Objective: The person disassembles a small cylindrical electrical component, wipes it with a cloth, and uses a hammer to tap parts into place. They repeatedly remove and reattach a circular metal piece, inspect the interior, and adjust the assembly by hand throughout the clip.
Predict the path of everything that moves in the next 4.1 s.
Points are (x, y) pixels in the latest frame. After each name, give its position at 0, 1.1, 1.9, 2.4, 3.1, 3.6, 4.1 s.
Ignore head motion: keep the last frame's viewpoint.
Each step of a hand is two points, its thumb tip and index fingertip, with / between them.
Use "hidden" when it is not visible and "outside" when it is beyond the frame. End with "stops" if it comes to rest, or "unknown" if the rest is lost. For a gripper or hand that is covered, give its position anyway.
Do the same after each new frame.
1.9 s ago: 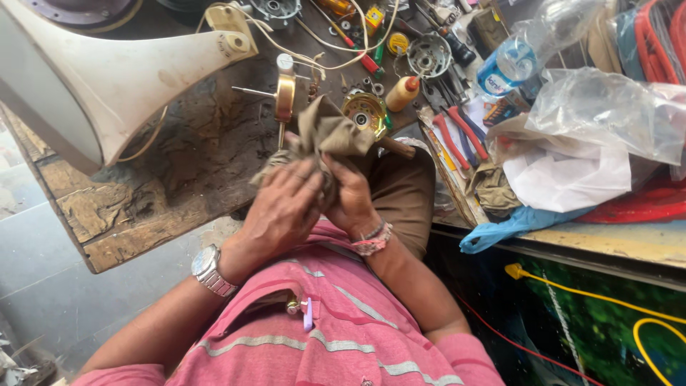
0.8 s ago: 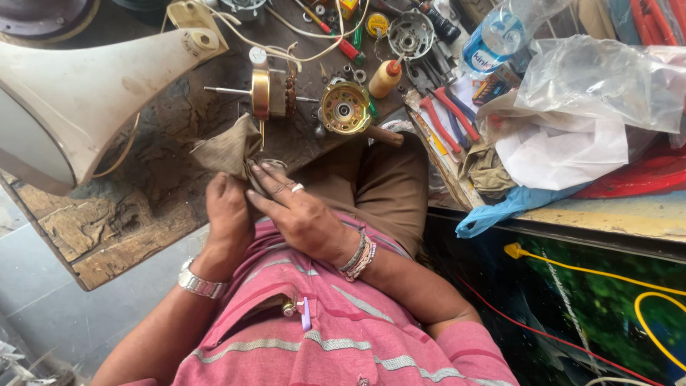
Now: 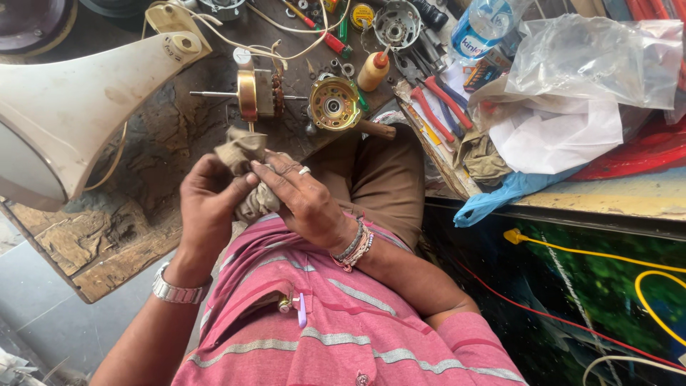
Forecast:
olive-brown cloth rag: (249, 172) (157, 150) (147, 165) stops
electric fan motor with shaft and wires: (257, 94) (257, 94) (229, 87) (234, 94) stops
left hand: (251, 177)/(245, 155) (185, 176)/(150, 137) (240, 116)/(194, 67) (243, 120)/(199, 74) stops
right hand: (276, 197)/(254, 165) (312, 179)/(309, 163) (301, 145)/(297, 130) (267, 104)/(265, 83) (267, 100)/(267, 91) stops

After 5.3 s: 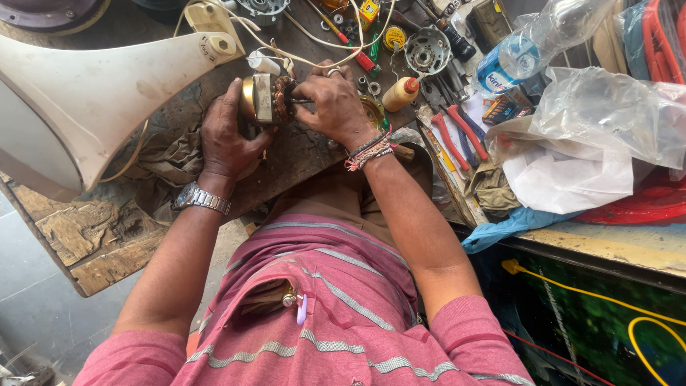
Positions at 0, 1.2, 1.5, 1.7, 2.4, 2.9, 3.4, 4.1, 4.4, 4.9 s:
right hand: (296, 107)/(297, 97) (297, 107)/(298, 94) (298, 108)/(302, 95) (308, 104)/(315, 96) (356, 75)/(362, 60) (307, 110)/(312, 87) (294, 106)/(298, 94) (315, 104)/(315, 87) (309, 157)/(309, 142) (267, 197)/(265, 177)

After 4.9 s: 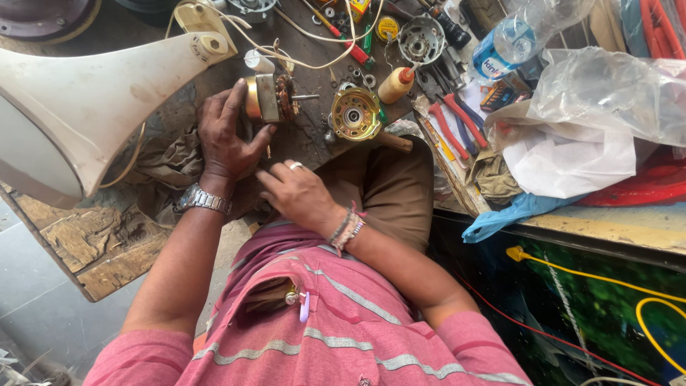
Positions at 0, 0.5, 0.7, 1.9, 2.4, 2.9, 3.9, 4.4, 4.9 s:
electric fan motor with shaft and wires: (268, 98) (270, 99) (265, 100) (261, 101) (254, 98) stops
round gold motor end cover: (354, 114) (354, 114) (354, 114) (344, 117) (320, 114) (352, 99) (313, 103) (298, 94) (279, 96)
left hand: (270, 128)/(241, 81) (272, 129)/(244, 83) (267, 129)/(238, 82) (259, 130)/(237, 83) (252, 126)/(229, 82) stops
right hand: (263, 197)/(260, 178) (241, 193)/(244, 192) (262, 190)/(275, 183) (339, 145)/(356, 83) (317, 141)/(324, 68) (341, 133)/(384, 57) (312, 123)/(326, 82) (300, 105)/(309, 74) (282, 121)/(293, 70)

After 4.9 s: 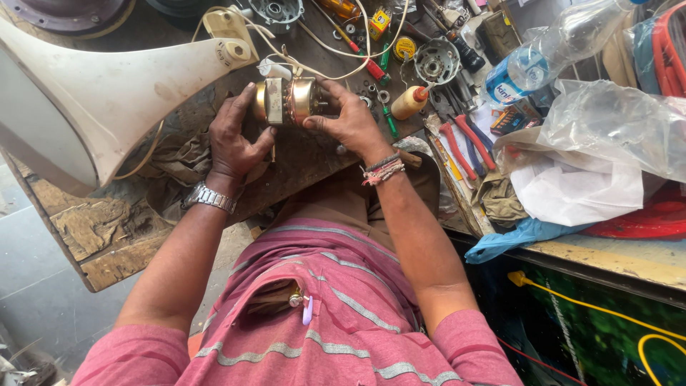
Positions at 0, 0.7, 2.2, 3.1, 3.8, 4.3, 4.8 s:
electric fan motor with shaft and wires: (274, 101) (275, 105) (293, 120) (297, 127) stops
round gold motor end cover: (304, 100) (301, 103) (312, 143) stops
left hand: (271, 129)/(251, 83) (271, 131)/(251, 88) (308, 161)/(278, 83) (304, 154)/(295, 97) (304, 151)/(295, 100) (311, 150)/(301, 98) (310, 148)/(306, 113)
right hand: (302, 124)/(316, 76) (304, 131)/(315, 76) (298, 161)/(342, 132) (303, 164)/(308, 106) (314, 108)/(313, 79) (306, 114)/(302, 85) (309, 114)/(302, 87)

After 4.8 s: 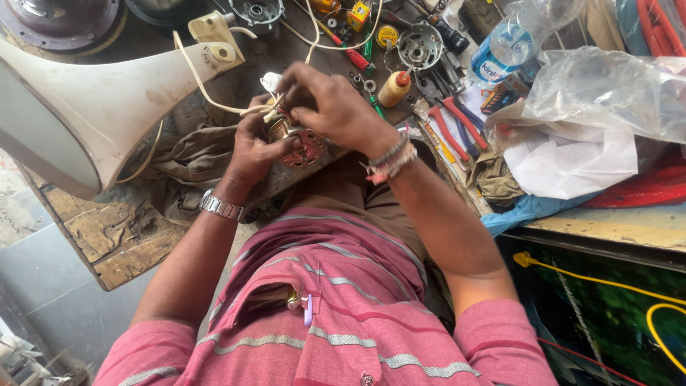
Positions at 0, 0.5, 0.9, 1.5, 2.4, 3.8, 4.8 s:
electric fan motor with shaft and wires: (286, 125) (287, 124) (285, 124) (286, 120) (281, 118) (278, 109) (270, 112)
round gold motor end cover: (300, 145) (296, 148) (295, 147) (293, 141) (292, 133) (293, 119) (294, 126)
left hand: (299, 145)/(293, 112) (296, 146)/(286, 117) (296, 151)/(286, 125) (292, 138)/(283, 112) (294, 133)/(281, 102) (292, 119)/(262, 71) (234, 95)/(283, 87)
right hand: (294, 111)/(283, 86) (305, 153)/(308, 116) (307, 150)/(317, 105) (302, 144)/(305, 93) (273, 151)/(294, 99) (287, 161)/(327, 91) (320, 147)/(325, 148)

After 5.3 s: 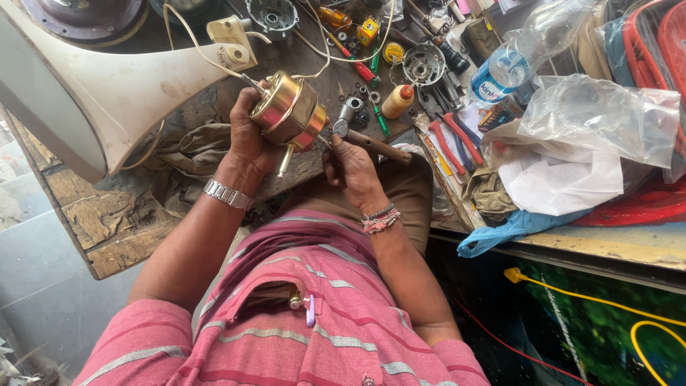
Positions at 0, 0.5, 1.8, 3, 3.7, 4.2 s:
olive-brown cloth rag: (194, 155) (194, 155) (194, 155) (194, 155) (194, 155) (339, 97)
electric fan motor with shaft and wires: (287, 109) (306, 117) (279, 93) (293, 95) stops
round gold motor end cover: (310, 127) (307, 136) (301, 111) (299, 109) (313, 103) (313, 103)
left hand: (255, 84)/(295, 80) (285, 89)/(307, 90) (254, 69)/(281, 67) (301, 89)/(281, 61) (248, 157)/(234, 119) (314, 152)/(313, 118)
right hand: (339, 138)/(330, 158) (339, 97)/(322, 97) (318, 148)/(315, 138) (323, 164)/(329, 144) (349, 167)/(352, 153) (354, 121)/(321, 95)

